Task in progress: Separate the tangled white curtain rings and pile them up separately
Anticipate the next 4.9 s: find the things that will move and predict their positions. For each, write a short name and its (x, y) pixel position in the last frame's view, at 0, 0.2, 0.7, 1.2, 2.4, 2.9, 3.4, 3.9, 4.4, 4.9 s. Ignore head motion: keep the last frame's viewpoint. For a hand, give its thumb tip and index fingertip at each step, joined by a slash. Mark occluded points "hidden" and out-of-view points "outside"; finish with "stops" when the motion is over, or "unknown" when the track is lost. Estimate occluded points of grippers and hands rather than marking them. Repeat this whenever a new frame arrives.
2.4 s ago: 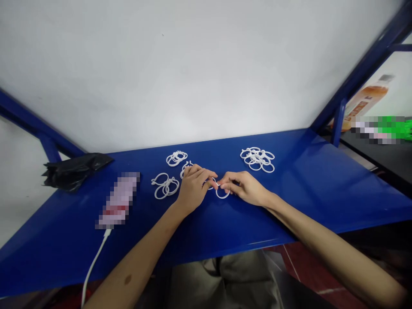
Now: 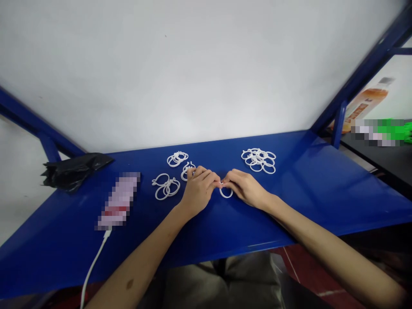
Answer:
white curtain ring: (226, 191) (225, 193) (265, 155) hidden hidden hidden hidden hidden hidden hidden
white curtain ring: hidden hidden (210, 178) (214, 176) (223, 184) (225, 193) (229, 179) (264, 148) hidden hidden
white curtain ring: hidden hidden hidden hidden hidden hidden hidden hidden (200, 170) (216, 176)
left hand: (218, 179)/(218, 186) (216, 178)/(217, 185) (213, 181)/(208, 170) (217, 180)/(214, 163) (220, 177)/(220, 177) (221, 179)/(219, 185) (219, 176)/(213, 174) (200, 174)/(199, 172) (205, 174)/(205, 172) (222, 186)/(220, 179)
right hand: (225, 182)/(223, 187) (224, 186)/(223, 191) (263, 148)/(260, 150) (257, 148)/(257, 145) (225, 179)/(220, 179) (225, 184)/(222, 190) (229, 171)/(224, 175) (260, 146)/(260, 148) (240, 147)/(239, 145) (217, 176)/(215, 169)

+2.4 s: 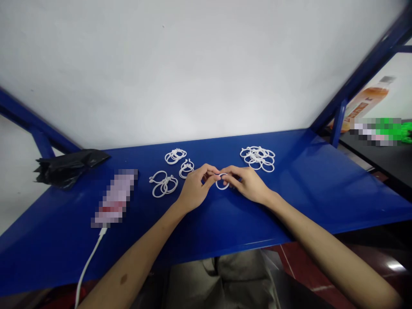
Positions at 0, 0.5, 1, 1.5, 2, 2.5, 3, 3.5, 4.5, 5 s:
white curtain ring: (222, 182) (224, 191) (228, 177) (263, 147) hidden hidden hidden hidden hidden hidden
white curtain ring: hidden hidden hidden hidden (199, 168) (215, 174) (222, 175) (226, 178) (224, 177) (216, 173)
left hand: (219, 174)/(218, 175) (220, 177)/(217, 183) (218, 173)/(212, 172) (198, 172)/(198, 169) (204, 171)/(203, 169) (221, 183)/(218, 177) (214, 178)/(213, 175) (214, 177)/(212, 177) (218, 178)/(219, 174) (210, 169)/(210, 174)
right hand: (224, 177)/(219, 176) (223, 182)/(221, 188) (228, 169)/(223, 173) (260, 144)/(259, 146) (240, 144)/(239, 142) (216, 174)/(214, 167) (222, 169)/(214, 169) (226, 170)/(220, 175) (222, 169)/(220, 172) (220, 171)/(216, 169)

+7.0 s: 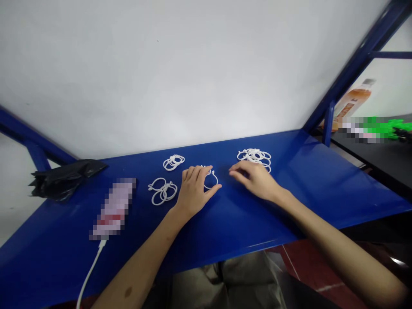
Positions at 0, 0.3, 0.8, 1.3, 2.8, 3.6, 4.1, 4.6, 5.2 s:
white curtain ring: (210, 180) (217, 181) (217, 183) (216, 188) (255, 165) (256, 167) hidden hidden hidden
white curtain ring: hidden hidden (202, 172) (202, 172) (203, 175) (205, 177) (222, 181) (221, 196) (250, 159)
left hand: (218, 183)/(212, 168) (217, 184)/(216, 170) (213, 174)/(209, 180) (214, 177)/(209, 177) (206, 179)/(202, 180) (208, 179)/(204, 171) (222, 186)/(219, 170) (217, 182)/(217, 186) (180, 169)/(178, 166)
right hand: (231, 173)/(230, 173) (216, 177)/(215, 180) (219, 178)/(215, 176) (219, 181)/(217, 182) (252, 162)/(252, 164) (252, 159)/(251, 160) (223, 179)/(222, 181) (221, 191)/(220, 194) (247, 157)/(245, 155)

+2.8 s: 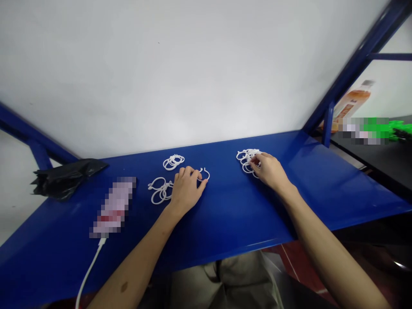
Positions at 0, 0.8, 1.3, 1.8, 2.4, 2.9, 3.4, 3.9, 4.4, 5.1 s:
white curtain ring: (203, 175) (205, 177) (221, 181) (220, 195) (249, 159) (249, 160) hidden hidden hidden hidden
white curtain ring: hidden hidden hidden hidden hidden (192, 169) (217, 179) (218, 193) (217, 184) (254, 168)
left hand: (205, 179)/(201, 180) (208, 179)/(204, 171) (221, 185)/(218, 170) (216, 182)/(216, 185) (180, 169)/(178, 165) (193, 171)/(196, 169) (216, 182)/(216, 177) (218, 180)/(216, 185) (213, 174)/(212, 179) (206, 182)/(204, 177)
right hand: (252, 162)/(252, 164) (252, 159)/(251, 160) (222, 179)/(222, 181) (220, 190)/(219, 193) (247, 158)/(245, 156) (245, 158)/(244, 160) (223, 178)/(219, 172) (217, 186)/(221, 190) (220, 188)/(216, 178) (255, 172)/(245, 171)

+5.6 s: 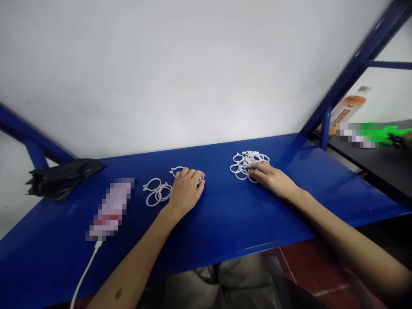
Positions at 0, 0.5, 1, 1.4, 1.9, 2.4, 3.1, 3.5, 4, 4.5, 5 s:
white curtain ring: hidden (198, 172) (212, 177) (226, 187) (219, 181) (221, 181) (218, 191) (249, 161) (249, 161) (251, 161) hidden
white curtain ring: hidden hidden hidden (217, 178) (213, 189) (205, 183) (205, 183) (204, 184) (208, 186) (210, 184) (214, 183)
left hand: (202, 180)/(204, 178) (203, 176)/(202, 167) (208, 185)/(214, 171) (212, 188)/(216, 168) (220, 193)/(216, 168) (212, 182)/(216, 178) (206, 180)/(213, 179) (213, 189)/(210, 175) (216, 189)/(213, 176) (215, 188)/(216, 175) (216, 190)/(219, 170)
right hand: (255, 176)/(247, 175) (242, 173)/(236, 170) (217, 179)/(211, 168) (220, 176)/(216, 172) (222, 177)/(217, 177) (222, 174)/(221, 174) (218, 186)/(218, 189) (244, 158)/(244, 160) (245, 157)/(248, 156) (248, 158)/(249, 160) (222, 176)/(222, 174)

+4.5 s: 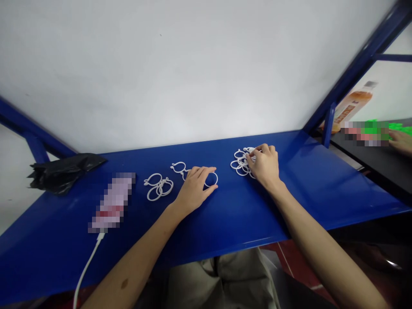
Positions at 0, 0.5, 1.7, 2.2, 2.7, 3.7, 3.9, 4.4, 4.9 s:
white curtain ring: (210, 179) (215, 179) (219, 188) (212, 186) (207, 182) (245, 147) hidden hidden hidden
white curtain ring: (189, 174) (189, 174) hidden hidden hidden (195, 167) (205, 171) (218, 180) (211, 181)
white curtain ring: (180, 167) (180, 167) (180, 167) (180, 167) (180, 167) hidden hidden (189, 179) (188, 178)
left hand: (215, 184)/(217, 171) (216, 185)/(220, 166) (216, 178)/(210, 177) (210, 170)/(208, 177) (204, 166)/(203, 172) (203, 175)/(201, 168) (211, 181)/(212, 172) (211, 183)/(217, 173) (215, 185)/(211, 176)
right hand: (249, 154)/(250, 156) (223, 172)/(222, 170) (218, 182)/(215, 185) (213, 183)/(210, 181) (213, 188)/(209, 188) (241, 147)/(242, 150) (236, 146)/(236, 148) (219, 175)/(216, 171) (221, 176)/(216, 175)

